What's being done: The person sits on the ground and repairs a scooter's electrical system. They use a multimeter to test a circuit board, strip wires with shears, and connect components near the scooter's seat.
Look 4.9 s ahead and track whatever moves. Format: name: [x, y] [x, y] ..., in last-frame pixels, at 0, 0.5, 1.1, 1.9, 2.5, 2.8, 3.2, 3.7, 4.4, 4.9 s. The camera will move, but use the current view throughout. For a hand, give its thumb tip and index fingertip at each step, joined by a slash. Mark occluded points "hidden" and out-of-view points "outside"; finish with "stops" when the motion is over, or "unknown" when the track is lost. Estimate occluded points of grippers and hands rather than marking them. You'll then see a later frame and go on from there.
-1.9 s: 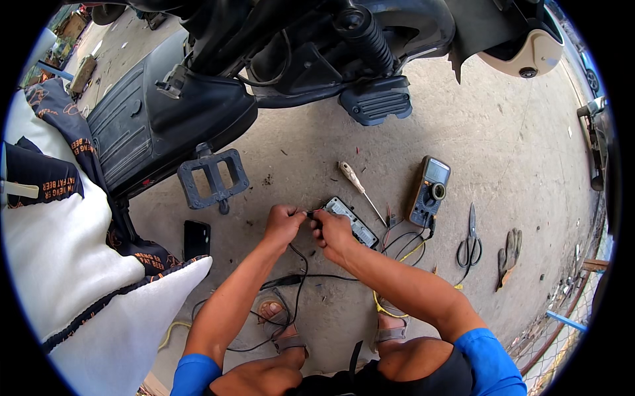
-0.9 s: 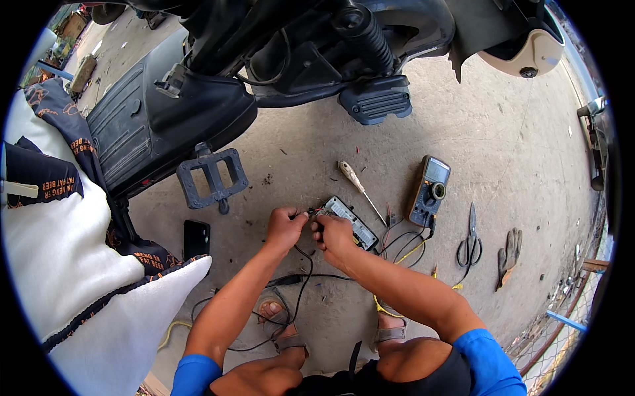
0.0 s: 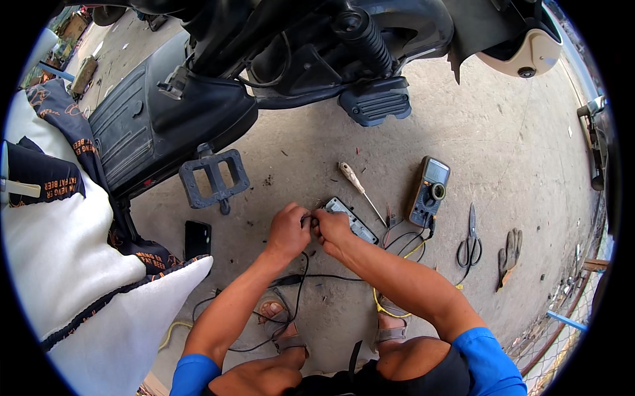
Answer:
open charger with circuit board: [350, 224] [350, 224] [350, 224] [353, 225] [341, 235] stops
black power cable: [304, 275] [305, 276] [307, 275] [311, 274] [317, 274] [323, 275] stops
left hand: [307, 218]/[307, 216] [304, 216]/[303, 215] [306, 215]/[305, 217] [310, 212]/[313, 211] [316, 207]/[315, 203] [316, 207]/[316, 204] [317, 206]/[321, 200] [319, 203]/[320, 200] stops
right hand: [313, 212]/[314, 220] [319, 213]/[317, 218] [318, 213]/[316, 224] [322, 219]/[322, 211] [331, 209]/[330, 208] [331, 208]/[331, 208] [330, 210]/[333, 209] stops

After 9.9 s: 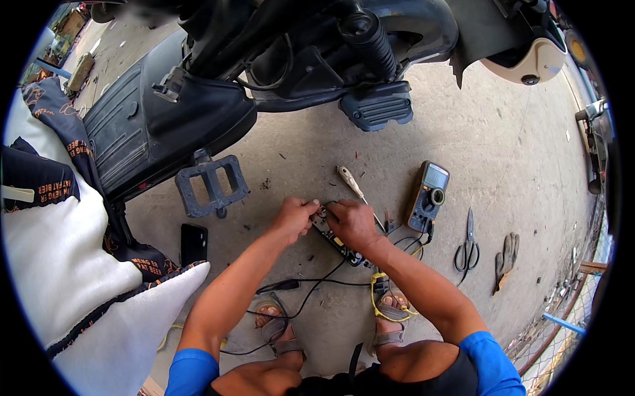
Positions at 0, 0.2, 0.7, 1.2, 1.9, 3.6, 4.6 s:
black power cable: [323, 277] [324, 278] [323, 279] [327, 277] [325, 278] [320, 293] [319, 294]
left hand: [317, 206]/[317, 209] [319, 207]/[321, 198] [321, 204]/[316, 206] [318, 208]/[320, 205] [316, 205]/[317, 213] [313, 214]/[304, 217] [272, 382]/[275, 370]
right hand: [329, 217]/[334, 216] [330, 217]/[335, 215] [330, 217]/[336, 216] [331, 217]/[336, 215] [329, 217]/[335, 215] [295, 258]/[302, 238] [306, 258]/[311, 232]

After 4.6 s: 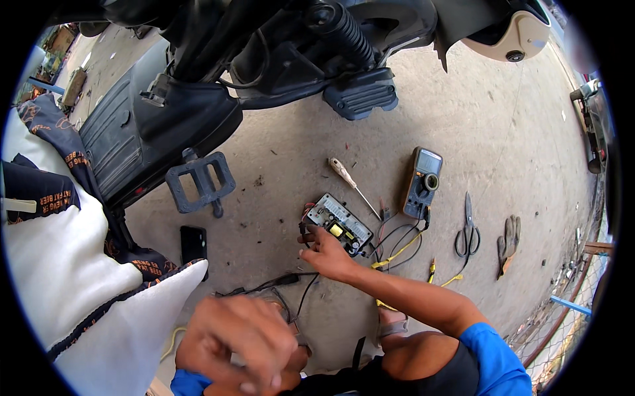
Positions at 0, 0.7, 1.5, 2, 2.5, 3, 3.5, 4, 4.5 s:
black power cable: [310, 284] [308, 287] [324, 327] stops
roll of black electrical tape: [431, 182] [431, 182] [431, 182] [430, 181] [415, 256] [410, 283] [402, 278] [396, 281] [397, 283]
left hand: [260, 369]/[263, 357] outside outside [324, 369]/[314, 371] [389, 272]/[390, 262] [380, 283]/[389, 278] [361, 280]/[371, 279] [356, 262]/[358, 259] [370, 277]/[375, 269]
right hand: [302, 252]/[306, 227] [317, 251]/[321, 226] [440, 191]/[444, 180] [421, 187]/[434, 164] [413, 270]/[426, 202] [404, 291]/[406, 229] [393, 289]/[388, 232] [398, 290]/[394, 233] [397, 290]/[396, 231]

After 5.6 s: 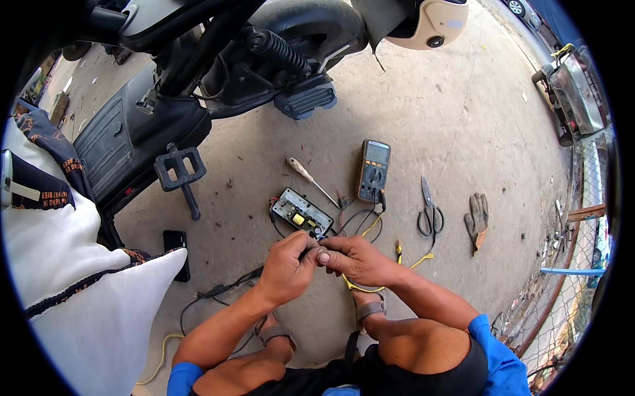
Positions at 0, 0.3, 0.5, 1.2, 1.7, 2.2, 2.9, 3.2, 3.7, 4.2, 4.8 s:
roll of black electrical tape: [328, 256] [336, 262] [328, 262] [329, 265] [340, 257] [344, 251] [351, 247] [348, 253] [338, 278] [334, 268] [382, 195]
strip of black electrical tape: hidden [307, 249] [307, 257] [290, 256] [290, 250] [291, 246] [299, 247] [332, 240] [324, 272] [319, 268] [309, 274]
left hand: [323, 248]/[315, 252] [292, 235]/[286, 244] [292, 245]/[286, 253] [258, 242]/[257, 253] [243, 236]/[244, 248] [239, 233]/[241, 245] [244, 236]/[263, 243] [259, 242]/[271, 233] [331, 277]/[334, 261] [324, 273]/[321, 270] [324, 277]/[319, 275]
right hand: [320, 256]/[318, 262] [328, 260]/[314, 240] [322, 268]/[312, 247] [325, 269]/[314, 254] [334, 259]/[332, 257] [341, 250]/[337, 253] [345, 246]/[342, 252] [348, 256]/[346, 258] [337, 281]/[338, 281] [329, 270]/[330, 276] [379, 187]/[374, 195]

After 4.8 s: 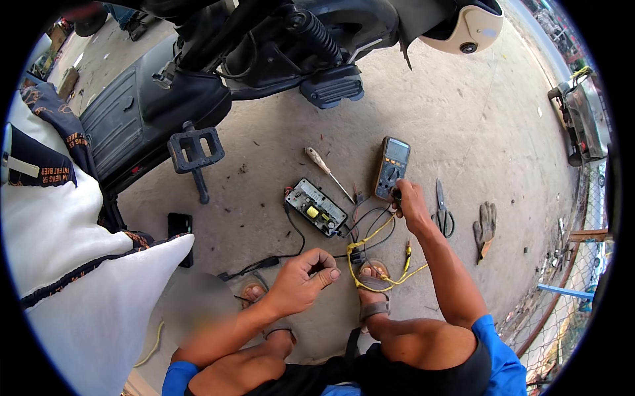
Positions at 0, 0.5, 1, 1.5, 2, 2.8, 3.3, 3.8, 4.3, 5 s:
black power cable: [303, 243] [303, 243] [303, 243] [303, 243] [303, 243] [270, 237] stops
roll of black electrical tape: [398, 194] [395, 166] stops
strip of black electrical tape: [322, 270] [310, 268] [303, 256] [300, 235] [325, 233] [281, 235] [297, 223] [290, 222] [293, 220] [297, 219]
left hand: [338, 274]/[333, 273] [317, 254]/[315, 257] [299, 236]/[304, 244] [285, 218]/[306, 225] [295, 212]/[277, 195] [279, 199]/[279, 191] [279, 195]/[282, 193] [280, 197]/[282, 198] [282, 199]/[279, 202] [281, 200]/[283, 195]
right hand: [396, 186]/[390, 194] [392, 173]/[394, 163] [370, 178]/[373, 165] [299, 241]/[300, 230] [320, 214]/[316, 220] [281, 236]/[275, 238] [290, 206]/[287, 209] [285, 205]/[281, 204] [287, 206]/[283, 203] [289, 201]/[286, 207]

